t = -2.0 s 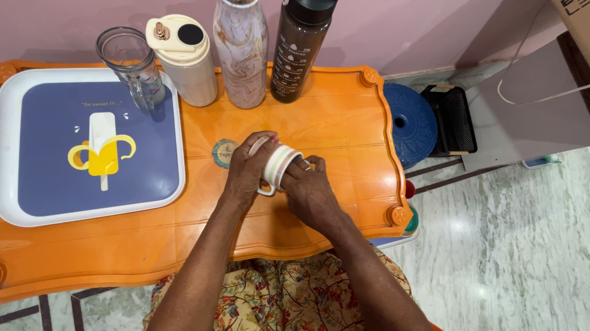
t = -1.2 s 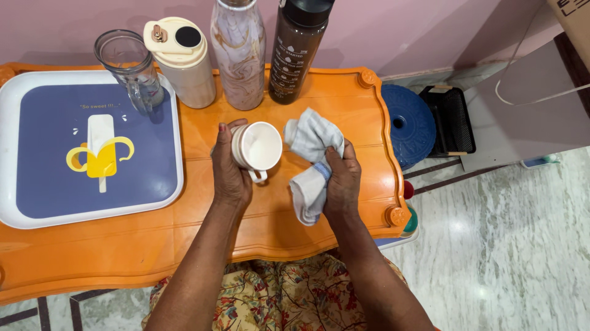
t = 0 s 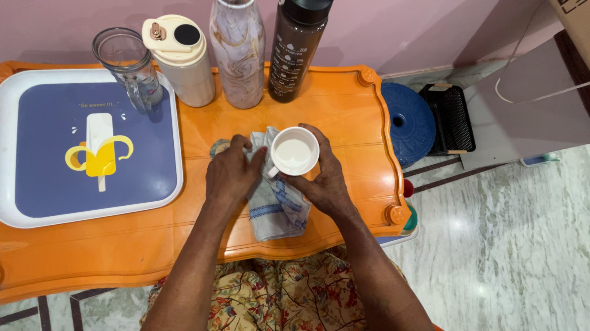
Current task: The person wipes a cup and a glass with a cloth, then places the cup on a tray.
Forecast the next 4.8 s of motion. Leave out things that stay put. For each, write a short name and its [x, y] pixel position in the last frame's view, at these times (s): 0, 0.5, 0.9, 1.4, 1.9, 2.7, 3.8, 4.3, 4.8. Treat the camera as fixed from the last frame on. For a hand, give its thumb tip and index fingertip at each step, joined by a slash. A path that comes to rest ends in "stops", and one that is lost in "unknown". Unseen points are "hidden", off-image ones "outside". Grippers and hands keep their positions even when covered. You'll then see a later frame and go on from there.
white striped cup: [295, 153] [300, 146] [292, 150] [292, 154] [294, 150] [310, 144] [315, 160] [315, 151] [318, 160]
pale cloth with blue stripes: [275, 195] [276, 194] [260, 151] [273, 172] [270, 158] [289, 182] [305, 190] [310, 191] [313, 189]
left hand: [264, 152]/[248, 151] [275, 171]/[262, 161] [248, 154]/[256, 127] [276, 182]/[283, 155] [290, 168]/[288, 144] [286, 167]/[293, 147] [323, 193]/[321, 170] [320, 173]/[322, 166] [320, 188]/[325, 169]
right hand: [281, 176]/[302, 128] [286, 171]/[311, 125] [284, 172]/[304, 127] [286, 179]/[295, 133] [285, 173]/[303, 129] [322, 150]/[323, 123] [332, 144]/[316, 133] [333, 144]/[323, 119] [328, 144]/[319, 136]

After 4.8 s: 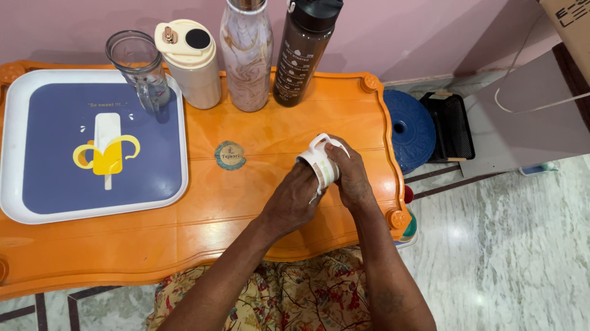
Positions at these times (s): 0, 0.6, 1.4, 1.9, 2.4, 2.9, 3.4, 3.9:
white striped cup: [321, 163] [320, 158] [322, 157] [335, 144] [308, 149] [294, 151] [285, 148] [298, 150]
pale cloth with blue stripes: [316, 191] [309, 188] [299, 183] [292, 144] [286, 130] [268, 123] [299, 150] [285, 160]
left hand: [323, 190]/[328, 171] [310, 189]/[326, 167] [315, 183]/[317, 160] [277, 154]/[282, 139] [320, 176]/[279, 132] [257, 139]/[255, 135] [301, 191]/[316, 163] [302, 176]/[289, 128]
right hand: [331, 147]/[322, 138] [323, 155]/[319, 131] [327, 161]/[322, 129] [348, 141]/[336, 125] [323, 148]/[322, 139] [311, 151]/[310, 161] [312, 156]/[316, 161] [303, 163]/[304, 171]

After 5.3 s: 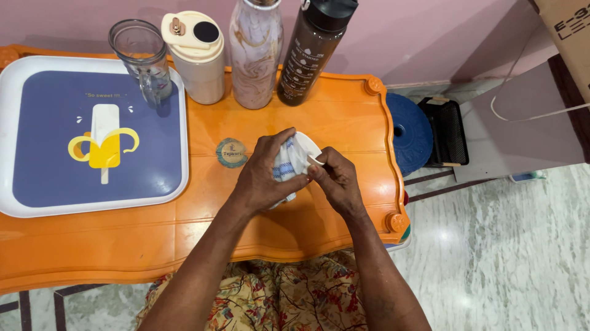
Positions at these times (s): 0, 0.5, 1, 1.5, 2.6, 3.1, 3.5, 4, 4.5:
white striped cup: [304, 153] [304, 148] [304, 151] [306, 144] [312, 153] [308, 171] [289, 183] [302, 167] [299, 159]
pale cloth with blue stripes: [287, 165] [284, 162] [291, 150] [283, 159] [297, 172] [292, 178] [271, 182] [288, 176] [269, 174]
left hand: [307, 182]/[292, 132] [303, 177]/[289, 131] [305, 177]/[302, 134] [305, 171]/[283, 125] [305, 177]/[308, 147] [304, 178]/[316, 155] [275, 145]/[294, 145] [302, 165]/[298, 139] [263, 153]/[273, 134]
right hand: [313, 167]/[315, 172] [318, 160]/[312, 160] [311, 163]/[310, 167] [323, 159]/[320, 164] [319, 168]/[316, 143] [309, 182]/[301, 161] [295, 199]/[301, 192] [302, 182]/[301, 174] [314, 171]/[308, 145]

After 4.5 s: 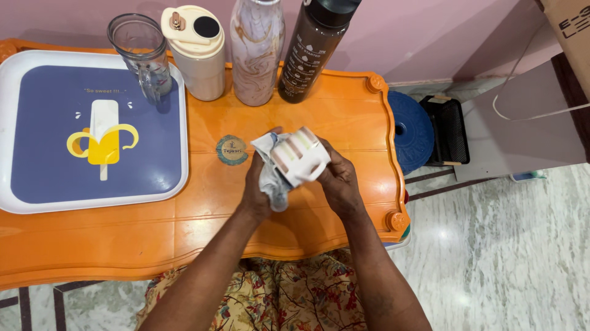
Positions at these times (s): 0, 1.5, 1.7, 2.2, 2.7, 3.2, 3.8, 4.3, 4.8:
white striped cup: [301, 157] [319, 143] [323, 141] [320, 142] [316, 141] [311, 146] [328, 146] [318, 151] [323, 149]
pale cloth with blue stripes: [270, 172] [292, 166] [306, 175] [295, 169] [299, 167] [297, 172] [287, 176] [284, 169] [278, 162]
left hand: [264, 151]/[275, 132] [291, 159]/[291, 140] [304, 170]/[306, 150] [294, 163]/[293, 142] [301, 161]/[297, 143] [301, 163]/[301, 144] [296, 158]/[294, 141] [288, 163]/[289, 139] [278, 146]/[271, 128]
right hand: [316, 169]/[310, 143] [339, 145]/[323, 145] [346, 144]/[332, 139] [342, 143]/[327, 139] [329, 148]/[318, 150] [311, 156]/[316, 147] [315, 167]/[337, 125] [301, 173]/[329, 129] [306, 169]/[335, 130]

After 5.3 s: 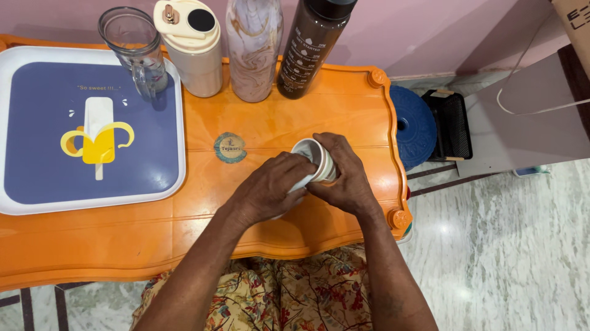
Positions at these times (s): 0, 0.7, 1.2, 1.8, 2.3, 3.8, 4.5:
white striped cup: [315, 160] [332, 162] [326, 166] [322, 154] [321, 143] [320, 151] [320, 152]
pale cloth with blue stripes: [302, 177] [312, 203] [303, 189] [292, 171] [297, 183] [293, 176] [294, 153]
left hand: [305, 196]/[314, 169] [325, 199]/[333, 173] [315, 188]/[325, 175] [304, 170]/[300, 144] [288, 151]/[293, 140] [291, 155]/[292, 139] [301, 169]/[312, 148]
right hand: [308, 184]/[316, 138] [339, 157]/[340, 126] [336, 147]/[327, 138] [345, 151]/[333, 139] [311, 168]/[335, 123] [328, 167]/[326, 126] [323, 168]/[322, 128]

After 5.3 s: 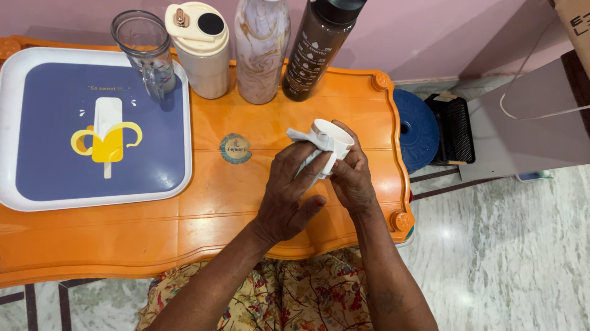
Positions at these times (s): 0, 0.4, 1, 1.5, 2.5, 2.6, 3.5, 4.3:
white striped cup: [330, 145] [323, 149] [304, 140] [311, 146] [311, 149] [312, 150] [306, 154] [306, 127]
pale cloth with blue stripes: [312, 152] [301, 157] [283, 146] [286, 158] [301, 138] [297, 140] [282, 160] [285, 157]
left hand: [324, 201]/[326, 151] [336, 192]/[314, 140] [309, 169]/[292, 127] [312, 183]/[291, 122] [317, 180]/[323, 142] [319, 180]/[318, 137] [296, 183]/[295, 134] [262, 138]/[286, 123]
right hand: [335, 161]/[334, 124] [329, 165]/[326, 127] [322, 154]/[320, 151] [324, 156]/[314, 159] [326, 153]/[314, 154] [324, 153]/[313, 157] [315, 174]/[304, 169] [316, 152]/[307, 143]

